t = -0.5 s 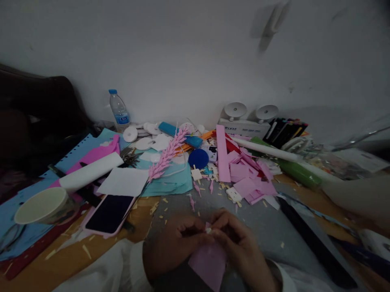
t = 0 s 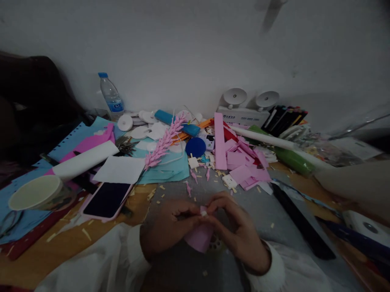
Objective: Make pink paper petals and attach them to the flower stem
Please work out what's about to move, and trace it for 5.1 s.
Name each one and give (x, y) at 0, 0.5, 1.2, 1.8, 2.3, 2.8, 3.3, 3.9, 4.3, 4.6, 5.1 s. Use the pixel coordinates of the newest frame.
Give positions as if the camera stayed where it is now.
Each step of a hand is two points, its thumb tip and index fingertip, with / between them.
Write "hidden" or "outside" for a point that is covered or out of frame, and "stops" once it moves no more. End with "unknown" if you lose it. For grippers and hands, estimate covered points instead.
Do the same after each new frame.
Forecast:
pink paper square: (200, 234) (203, 241) (203, 249) (199, 245) (200, 240) (201, 236) (200, 228) (200, 233) (199, 230) (201, 230) (201, 236)
left hand: (206, 218)/(203, 226) (205, 218)/(203, 225) (209, 225)/(204, 230) (210, 222)/(208, 228) (209, 219)/(202, 227) (205, 216)/(202, 223) (203, 214)/(206, 217) (206, 219)/(201, 228) (204, 217)/(204, 222) (205, 217)/(203, 223) (208, 227)/(204, 230)

